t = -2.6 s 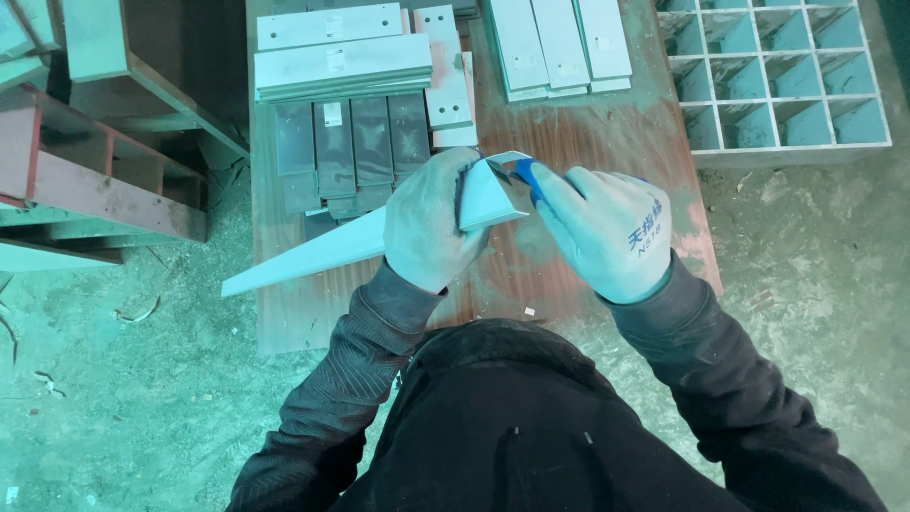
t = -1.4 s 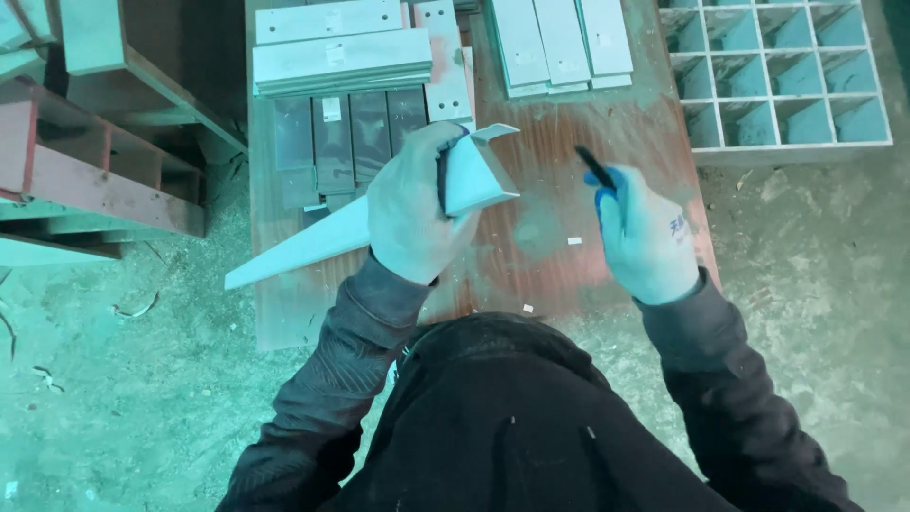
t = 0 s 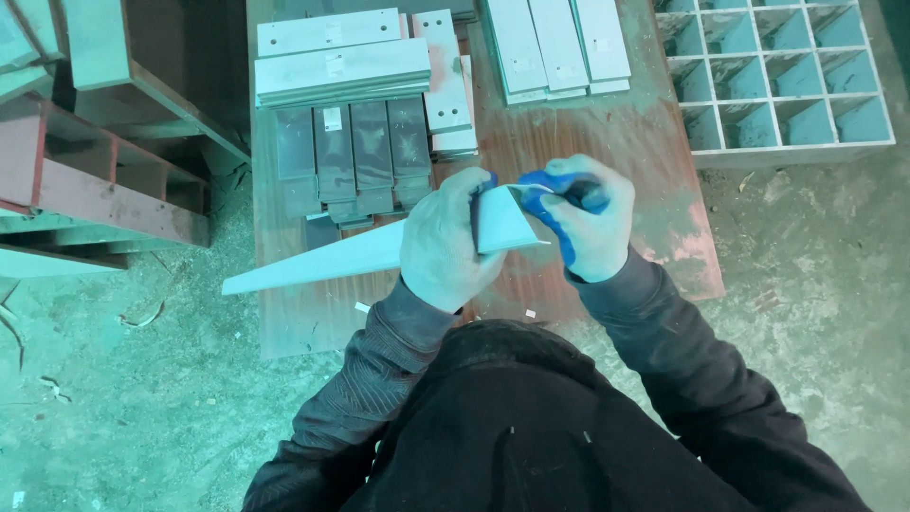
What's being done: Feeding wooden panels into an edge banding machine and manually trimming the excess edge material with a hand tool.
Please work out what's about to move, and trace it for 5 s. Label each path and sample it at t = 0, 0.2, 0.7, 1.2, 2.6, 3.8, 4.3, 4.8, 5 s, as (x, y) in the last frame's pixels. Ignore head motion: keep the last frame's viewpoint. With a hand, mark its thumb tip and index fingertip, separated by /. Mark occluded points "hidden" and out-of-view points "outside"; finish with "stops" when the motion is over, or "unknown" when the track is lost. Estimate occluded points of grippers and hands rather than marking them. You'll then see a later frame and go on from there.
long narrow white wooden strip: (391, 246) (395, 247) (364, 243) (317, 243) (269, 383) (897, 307) outside outside outside
black trimming blade: (586, 196) (587, 173) (545, 205) (513, 290) hidden hidden hidden hidden hidden
left hand: (510, 221)/(487, 174) (515, 224)/(493, 179) (481, 214)/(461, 156) (333, 215)/(321, 183) (269, 340)/(318, 285) outside outside outside outside
right hand: (535, 195)/(550, 168) (539, 188)/(553, 179) (525, 212)/(542, 202) (506, 298)/(511, 306) (280, 452)/(275, 402) outside outside outside outside

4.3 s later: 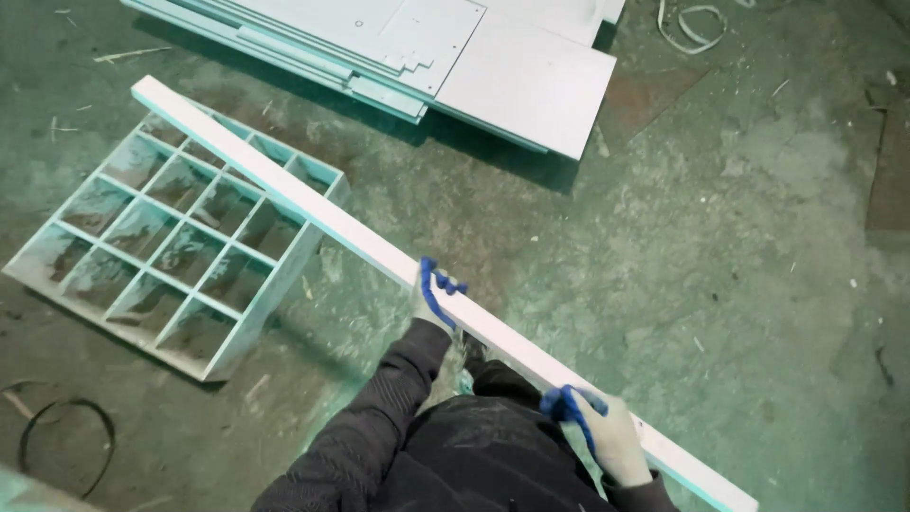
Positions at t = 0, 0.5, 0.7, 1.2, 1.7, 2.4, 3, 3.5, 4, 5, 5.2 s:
long narrow white wooden strip: (427, 289) (302, 69) outside outside outside outside hidden hidden hidden hidden hidden
left hand: (428, 259)/(430, 269) (299, 50)/(312, 55) outside/(338, 5) (325, 83)/(326, 100) (360, 76)/(367, 89) (393, 122)/(399, 134) (392, 212)/(386, 215) (419, 482)/(411, 474) outside outside unknown
right hand: (574, 381)/(550, 391) (543, 177)/(565, 167) (497, 99)/(517, 96) outside outside (385, 20)/(393, 25) (356, 173)/(357, 184) (258, 432)/(264, 442) outside outside unknown

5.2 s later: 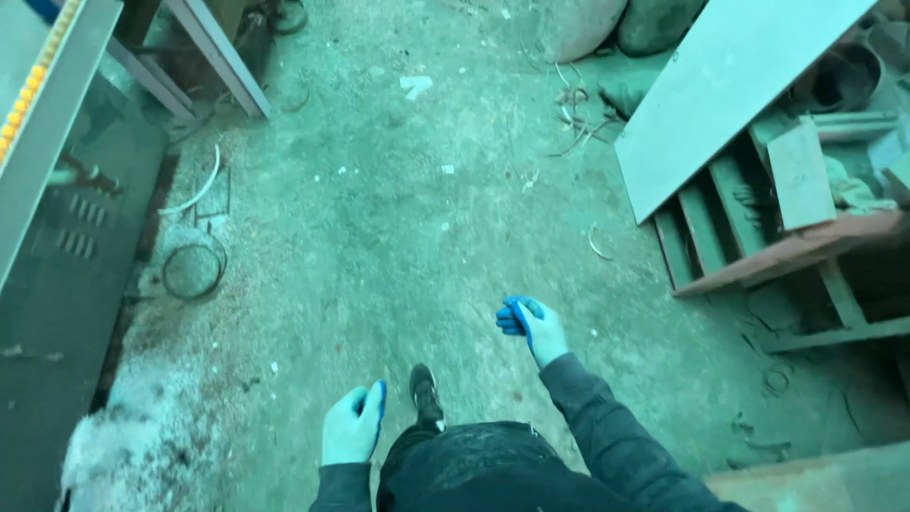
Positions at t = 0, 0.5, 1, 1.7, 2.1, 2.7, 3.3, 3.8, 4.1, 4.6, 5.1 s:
left hand: (382, 382)/(366, 417) (438, 112)/(426, 123) (401, 5)/(393, 18) outside outside outside outside outside outside outside outside
right hand: (516, 300)/(505, 300) (539, 127)/(532, 132) outside outside outside outside outside outside outside outside outside

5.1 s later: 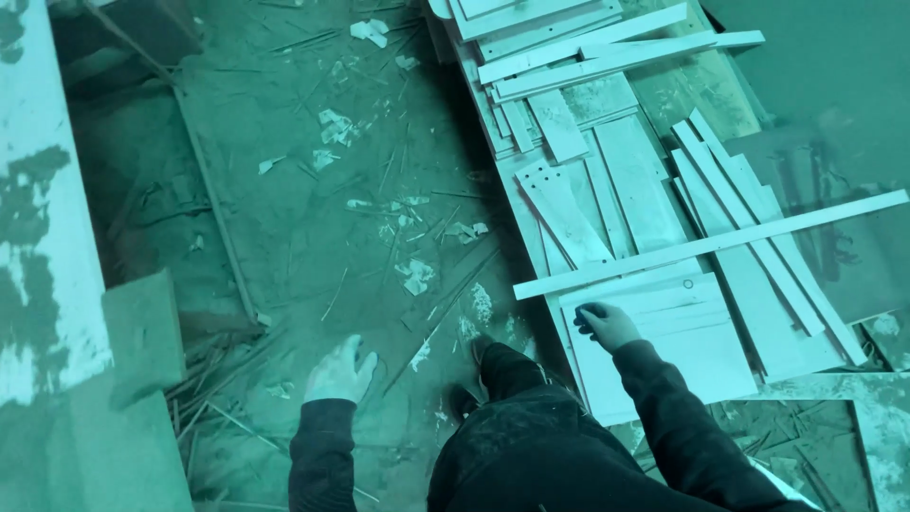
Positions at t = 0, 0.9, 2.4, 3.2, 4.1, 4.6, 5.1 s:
left hand: (376, 355)/(360, 340) (286, 93)/(283, 102) outside outside outside outside outside
right hand: (580, 309)/(577, 308) outside outside (524, 12)/(523, 46) (519, 30)/(510, 54) (510, 37)/(512, 55) outside

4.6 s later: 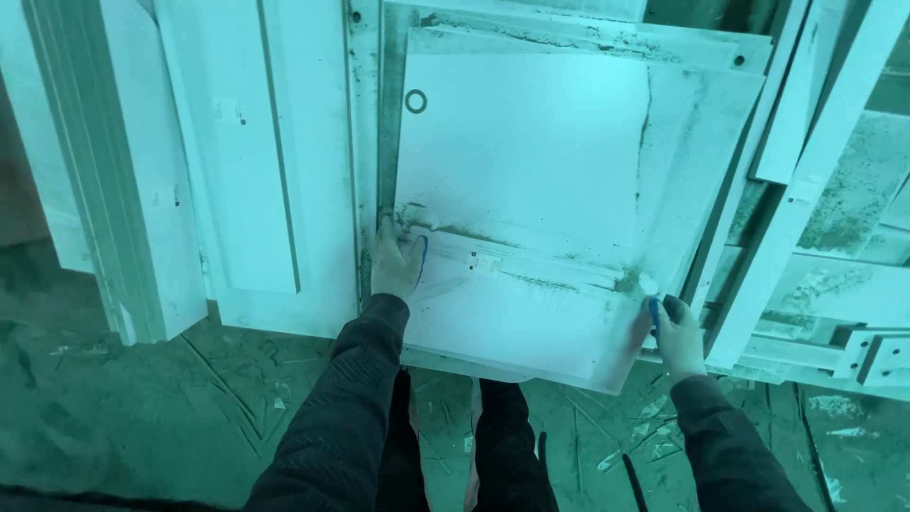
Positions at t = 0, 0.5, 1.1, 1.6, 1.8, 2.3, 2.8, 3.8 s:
stack of wide white panels with hinge holes: (537, 213) (517, 200) stops
stack of long white panels: (259, 149) (259, 149) (302, 149) (312, 161) (305, 172) (250, 167) stops
bundle of long grey-edged strips: (107, 171) (107, 171) (107, 171) (107, 171) (107, 171) (107, 171) (132, 144) (154, 180)
left hand: (422, 236)/(387, 215) (284, 241)/(221, 226) (282, 222)/(213, 197) (278, 221)/(219, 203) (277, 232)/(215, 207) (244, 232)/(182, 203) (185, 243)/(99, 210) (135, 310)/(198, 320)
right hand: (653, 297)/(667, 294) (504, 259)/(531, 231) (339, 234)/(375, 221) (320, 237)/(382, 233) (332, 246)/(381, 243) (305, 235)/(341, 205) (114, 221)/(204, 176) (74, 180)/(149, 185)

